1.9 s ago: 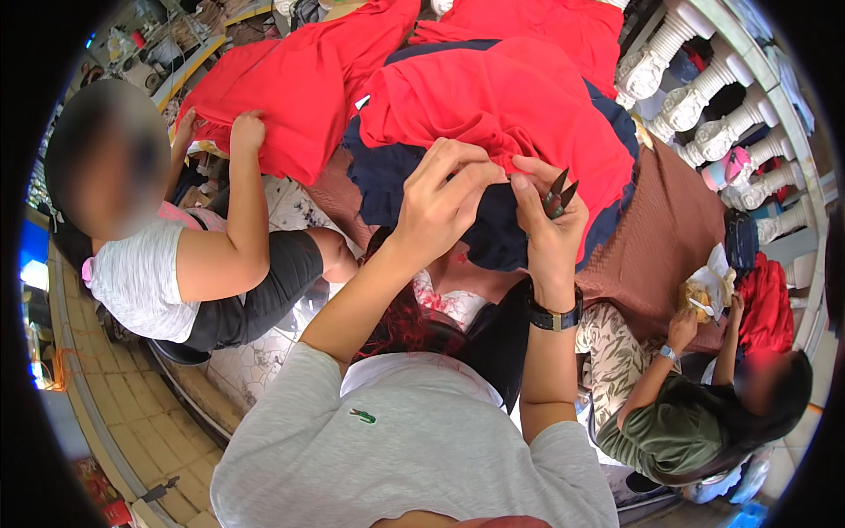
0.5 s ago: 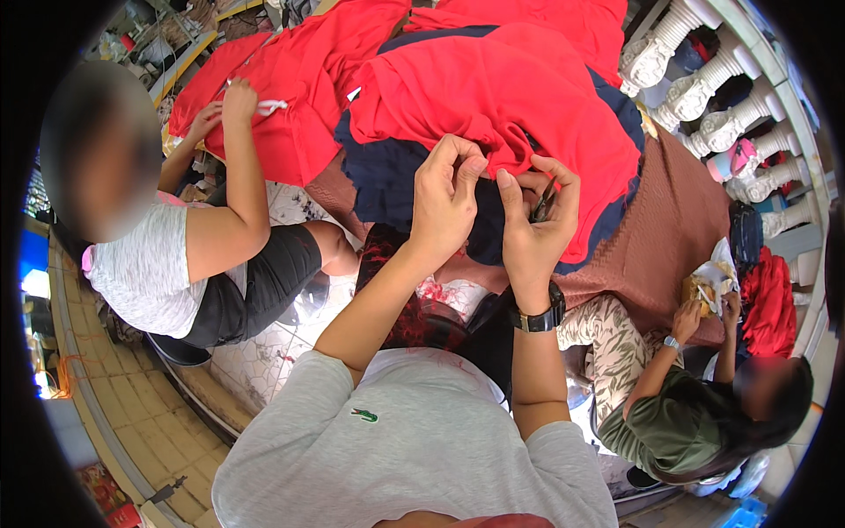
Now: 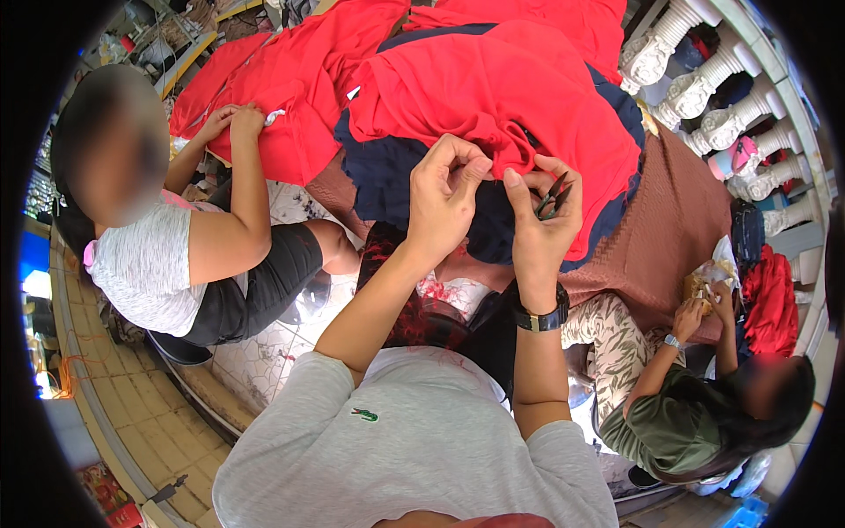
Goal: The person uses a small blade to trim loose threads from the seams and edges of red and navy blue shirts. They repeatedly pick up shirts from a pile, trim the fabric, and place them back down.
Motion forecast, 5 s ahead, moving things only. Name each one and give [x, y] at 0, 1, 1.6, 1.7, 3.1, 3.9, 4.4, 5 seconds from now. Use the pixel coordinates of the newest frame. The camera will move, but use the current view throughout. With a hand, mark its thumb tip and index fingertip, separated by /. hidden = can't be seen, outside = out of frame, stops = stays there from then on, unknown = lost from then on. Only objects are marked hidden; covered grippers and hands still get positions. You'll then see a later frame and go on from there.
red shirt: [502, 95] [501, 94] [501, 93] [501, 93] [512, 120] [491, 109] [505, 93] [513, 96]
small black thread snips: [551, 199] [499, 182] [522, 186] [527, 185] [608, 260] [633, 251] [682, 110] [656, 172]
left hand: [481, 161]/[480, 160] [485, 159]/[483, 161] [485, 160]/[482, 161] [485, 161]/[481, 160] [344, 115]/[335, 90] [324, 115]/[309, 95] [387, 60]/[369, 52] [430, 111]/[425, 99]
right hand: [511, 174]/[538, 160] [510, 178]/[484, 198] [522, 169]/[500, 195] [527, 168]/[505, 193] [585, 241]/[588, 234] [623, 219]/[624, 224] [650, 96]/[649, 82] [632, 147]/[641, 155]

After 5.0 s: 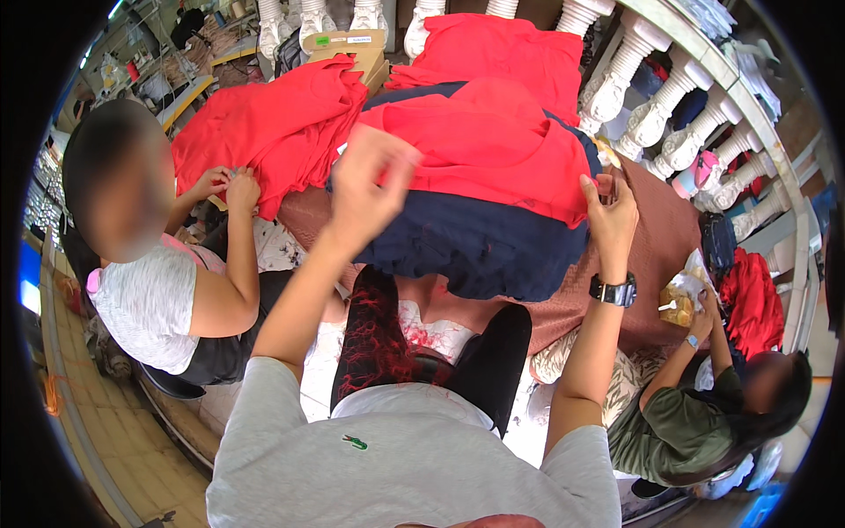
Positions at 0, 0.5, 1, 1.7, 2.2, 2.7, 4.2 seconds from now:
red shirt: [482, 145] [474, 148] [468, 144] [468, 144] [455, 145] [460, 117] [479, 146]
small black thread snips: [611, 195] [575, 229] [493, 288] [481, 276] [465, 155] outside [512, 211]
left hand: [413, 160]/[410, 150] [498, 292]/[494, 294] [497, 218]/[495, 197] [426, 195]/[413, 185] [357, 187]/[349, 187] [382, 197]/[368, 169] [455, 190]/[450, 187]
right hand: [587, 177]/[597, 184] [557, 208]/[562, 206] [483, 270]/[486, 269] [461, 271]/[464, 263] [430, 146]/[442, 137] outside/[513, 2] [478, 202]/[479, 195]

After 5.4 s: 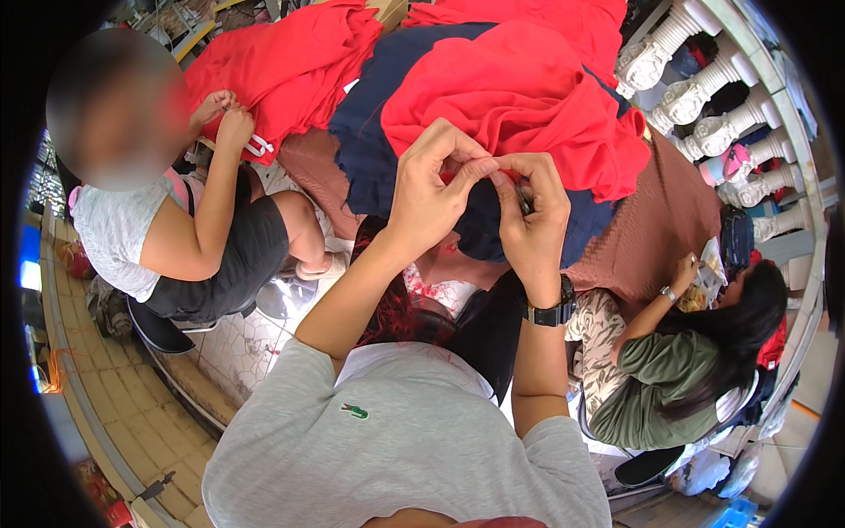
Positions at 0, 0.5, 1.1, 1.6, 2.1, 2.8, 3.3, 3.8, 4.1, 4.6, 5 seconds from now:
small black thread snips: [524, 198] [537, 192] [487, 192] [495, 204] [531, 195] [548, 180] [558, 184] [548, 200] [538, 213] [531, 201] [496, 218]
left hand: [487, 162]/[482, 154] [486, 166]/[479, 155] [479, 157]/[479, 163] [484, 162]/[482, 166] [476, 148]/[477, 153] [488, 137]/[484, 143] [495, 163]/[493, 162] [497, 169]/[494, 167] [486, 175]/[486, 173] [483, 166]/[484, 168] [484, 174]/[482, 177]
right hand: [501, 175]/[501, 162] [506, 171]/[511, 161] [496, 181]/[477, 210] [495, 170]/[485, 209] [503, 179]/[510, 162] [515, 155]/[524, 144] [523, 160]/[529, 152] [522, 173]/[527, 167] [511, 188]/[520, 184] [510, 181]/[508, 201] [506, 198]/[480, 223]

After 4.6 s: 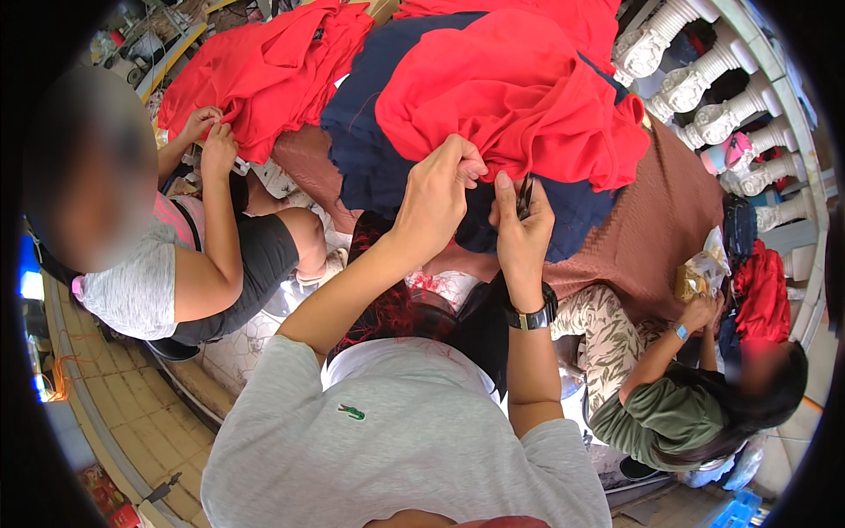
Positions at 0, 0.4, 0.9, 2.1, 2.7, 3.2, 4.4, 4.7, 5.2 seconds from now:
small black thread snips: [524, 198] [488, 215] [491, 212] [537, 192] [539, 175] [544, 177] [529, 207] [533, 207] [547, 199]
left hand: [472, 162]/[474, 164] [474, 170]/[472, 173] [475, 174]/[475, 180] [488, 189]/[487, 157] [480, 145]/[476, 144] [478, 176]/[478, 183] [479, 160]/[474, 174] [483, 179]/[477, 176] [465, 215]/[456, 186]
right hand: [502, 177]/[500, 198] [498, 194]/[471, 221] [502, 188]/[475, 204] [513, 179]/[513, 157] [515, 156]/[510, 156] [519, 158]/[517, 165] [501, 182]/[502, 178] [507, 182]/[506, 180] [519, 179]/[516, 178]

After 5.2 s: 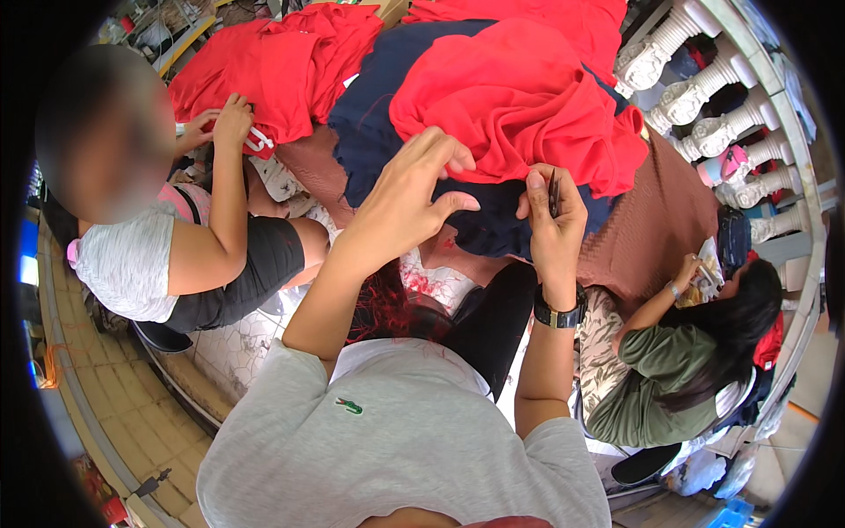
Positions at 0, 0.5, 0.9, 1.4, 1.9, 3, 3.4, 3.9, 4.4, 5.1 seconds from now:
small black thread snips: [553, 197] [553, 201] [567, 206] [559, 206] [553, 200] [543, 207] [512, 199] [534, 199] [543, 207] [558, 211]
left hand: [478, 208]/[471, 180] [483, 180]/[476, 159] [475, 273]/[474, 274] [511, 185]/[507, 165] [500, 154]/[511, 148] [503, 167]/[500, 169] [506, 175]/[501, 178] [501, 211]/[502, 196] [472, 189]/[474, 165] [489, 184]/[488, 179]
right hand: [528, 177]/[525, 177] [524, 185]/[527, 183] [547, 187]/[541, 174] [528, 185]/[536, 172] [521, 183]/[550, 159] [513, 188]/[529, 184] [526, 193]/[501, 217] [539, 180]/[525, 211] [512, 187]/[509, 194] [545, 181]/[530, 196]

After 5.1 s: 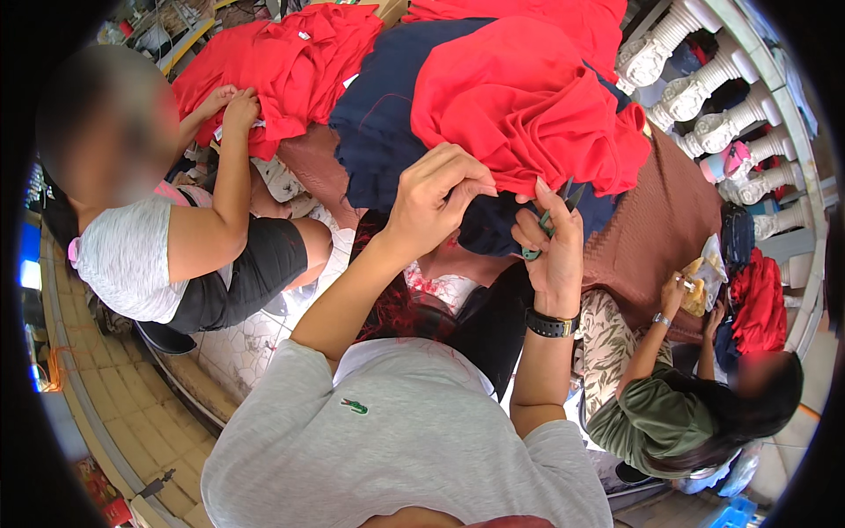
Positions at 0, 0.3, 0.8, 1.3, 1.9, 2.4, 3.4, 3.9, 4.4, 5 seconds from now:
small black thread snips: [556, 215] [556, 217] [554, 223] [473, 231] [571, 230] [565, 187] [541, 209] [491, 225] [498, 226] [480, 221]
left hand: [485, 188]/[484, 183] [479, 213]/[472, 212] [464, 211]/[461, 199] [456, 224]/[454, 219] [493, 201]/[504, 169] [507, 142]/[498, 138] [488, 164]/[481, 163] [477, 168]/[474, 174] [477, 173]/[479, 173] [477, 171]/[473, 179]
right hand: [543, 185]/[527, 200] [524, 193]/[534, 213] [523, 203]/[531, 211] [483, 218]/[461, 254] [533, 222]/[547, 197] [540, 156]/[541, 141] [508, 181]/[512, 177] [507, 197]/[467, 219] [516, 205]/[477, 225] [494, 197]/[464, 220]

